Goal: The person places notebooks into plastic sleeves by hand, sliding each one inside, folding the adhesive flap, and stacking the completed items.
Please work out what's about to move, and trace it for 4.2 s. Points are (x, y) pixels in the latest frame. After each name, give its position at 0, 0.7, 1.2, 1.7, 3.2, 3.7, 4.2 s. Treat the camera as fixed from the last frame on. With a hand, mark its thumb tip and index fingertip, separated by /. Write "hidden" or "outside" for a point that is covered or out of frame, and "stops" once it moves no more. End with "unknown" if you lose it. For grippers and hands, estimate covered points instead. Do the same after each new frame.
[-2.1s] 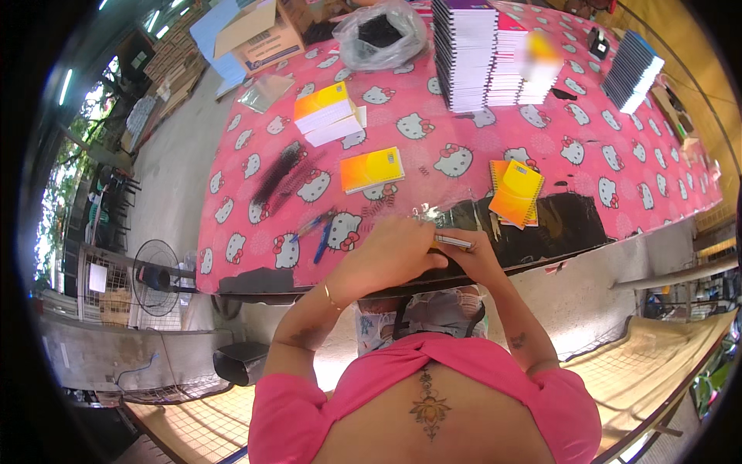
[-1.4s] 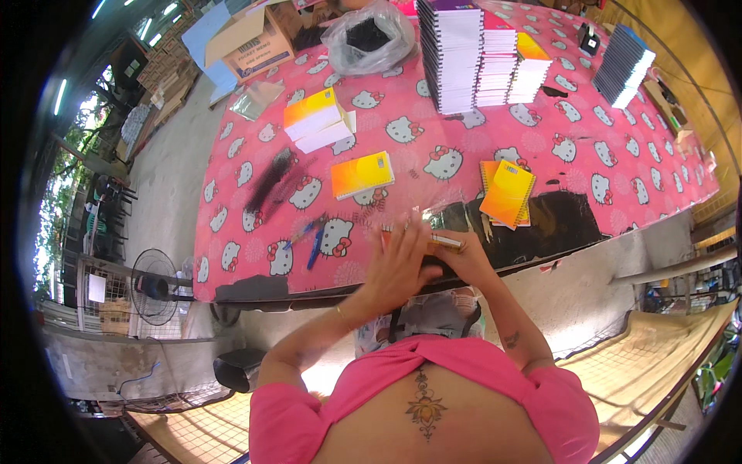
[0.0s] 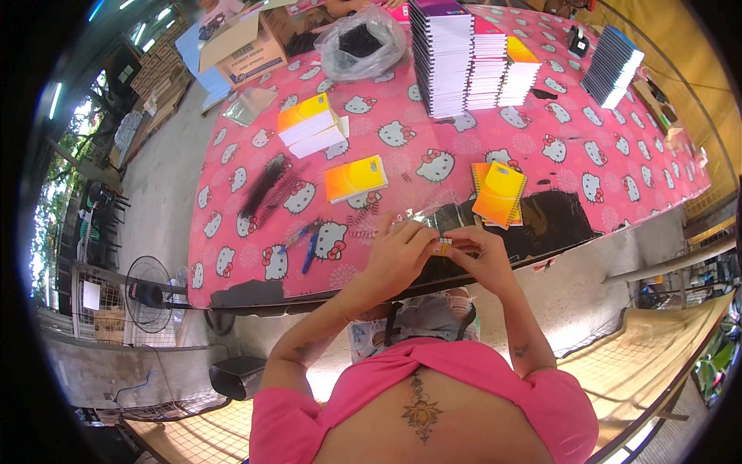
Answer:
yellow-orange spiral notebook: (438, 246) (431, 243) (423, 244) (428, 242) (431, 242) (431, 242) (431, 250)
blue-handled cutting pliers: (307, 241) (307, 241) (307, 241) hidden (383, 256) (384, 239) (301, 236)
left hand: (433, 246)/(434, 235) (428, 246)/(430, 229) (410, 243)/(415, 229) (320, 247)/(308, 224) (386, 240)/(392, 253) (385, 246)/(383, 247) (308, 243)/(301, 225)
right hand: (450, 249)/(447, 235) (456, 232)/(459, 227) (435, 240)/(434, 226) (436, 269)/(422, 249) (436, 288)/(424, 256) (437, 288)/(425, 256) (451, 277)/(438, 256)

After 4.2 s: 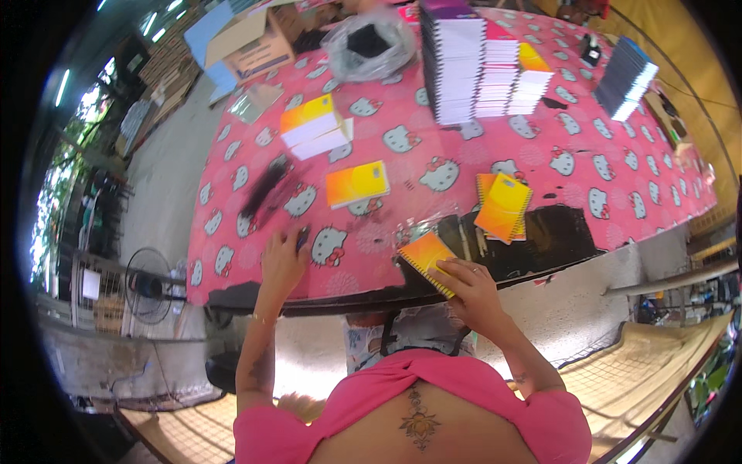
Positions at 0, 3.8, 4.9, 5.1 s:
yellow-orange spiral notebook: (432, 263) (503, 198) stops
yellow-orange notebook: (357, 183) (357, 182) (454, 235) (454, 251)
left hand: (309, 246)/(302, 227) (342, 188)/(346, 164) (429, 280)/(426, 239) (408, 222)/(381, 185)

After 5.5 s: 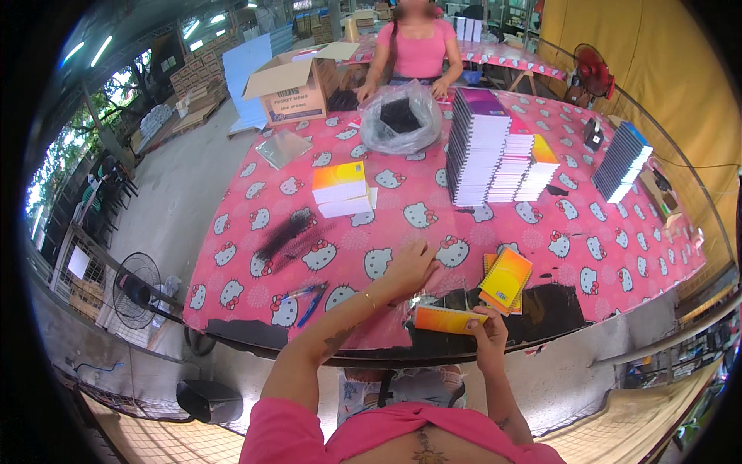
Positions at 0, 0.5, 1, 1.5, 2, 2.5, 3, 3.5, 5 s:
yellow-orange notebook: (450, 320) (451, 320) (444, 318) (444, 307) (432, 302) (431, 304) (429, 305) (431, 301) (426, 310)
black spiral coil: hidden hidden hidden hidden hidden hidden hidden (391, 290) (360, 270)
black coil offcuts: (383, 258) (373, 226) hidden hidden hidden hidden hidden hidden hidden
left hand: (439, 264)/(433, 255) (364, 208)/(377, 214) (324, 71)/(317, 73) (417, 307)/(417, 272) (411, 306)/(419, 287) (312, 249)/(306, 244) (322, 251)/(324, 241) (385, 300)/(388, 289) (409, 319)/(399, 287)
right hand: (473, 321)/(474, 310) (474, 319)/(477, 308) (467, 320)/(469, 309) (465, 313)/(470, 300) (441, 309)/(444, 292) (440, 310)/(439, 301) stops

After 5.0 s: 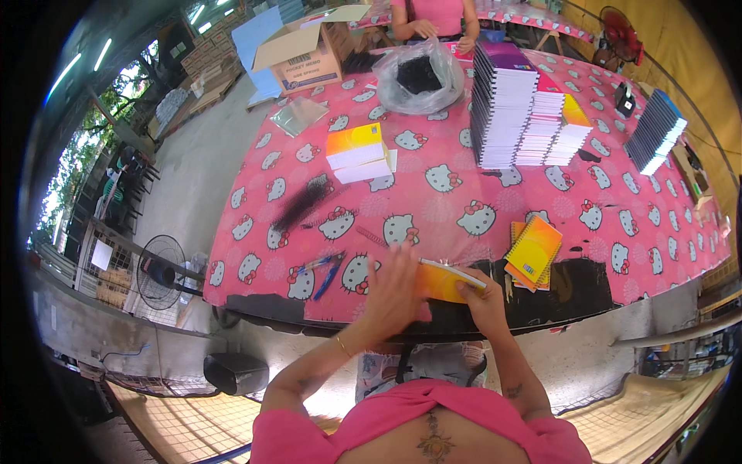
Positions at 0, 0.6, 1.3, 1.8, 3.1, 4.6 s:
yellow-orange notebook: (448, 282) (444, 285) (441, 282) (431, 281) (452, 295) (463, 271)
blue-handled cutting pliers: (327, 270) (327, 270) (327, 270) (327, 270) (327, 270) (418, 274)
black spiral coil: (377, 239) (414, 259) (410, 266) (423, 271) (464, 279) (445, 273)
left hand: (429, 291)/(419, 257) (428, 277)/(403, 230) (450, 328)/(444, 279) (449, 324)/(446, 278) (448, 290)/(454, 277) (417, 260)/(420, 277)
right hand: (458, 282)/(457, 270) (452, 287)/(449, 273) (451, 289)/(447, 275) (446, 295)/(441, 277) (466, 284)/(475, 273) (461, 313)/(458, 298)

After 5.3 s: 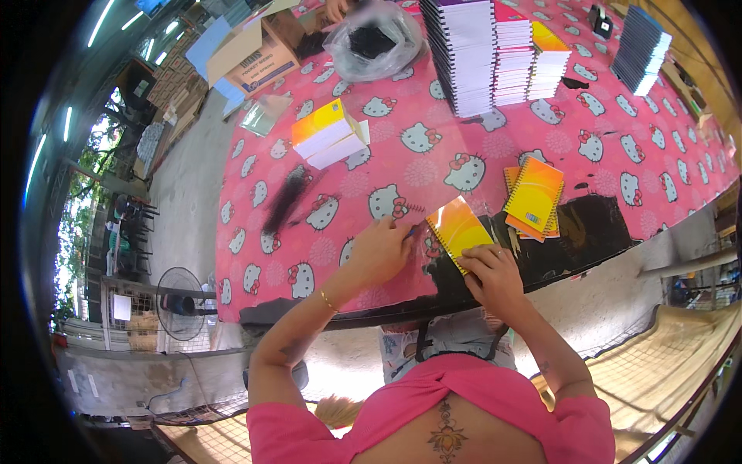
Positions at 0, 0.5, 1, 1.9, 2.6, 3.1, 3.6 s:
yellow-orange notebook: (461, 234) (461, 235) (453, 235) (534, 183) stops
blue-handled cutting pliers: (412, 232) (344, 238) stops
stack of unbound yellow-orange notebooks: (327, 135) (327, 135) (327, 135) (327, 135) (327, 135) (329, 131) (371, 136)
black spiral coil: (445, 246) (444, 248) (437, 246) (515, 186) (554, 195) stops
left hand: (410, 240)/(407, 229) (412, 210)/(424, 192) outside unknown
right hand: (471, 276)/(464, 262) (469, 275)/(464, 262) (460, 278)/(455, 263) (533, 219)/(532, 204) (571, 171)/(559, 159) (372, 115)/(378, 116) (390, 127)/(395, 122)

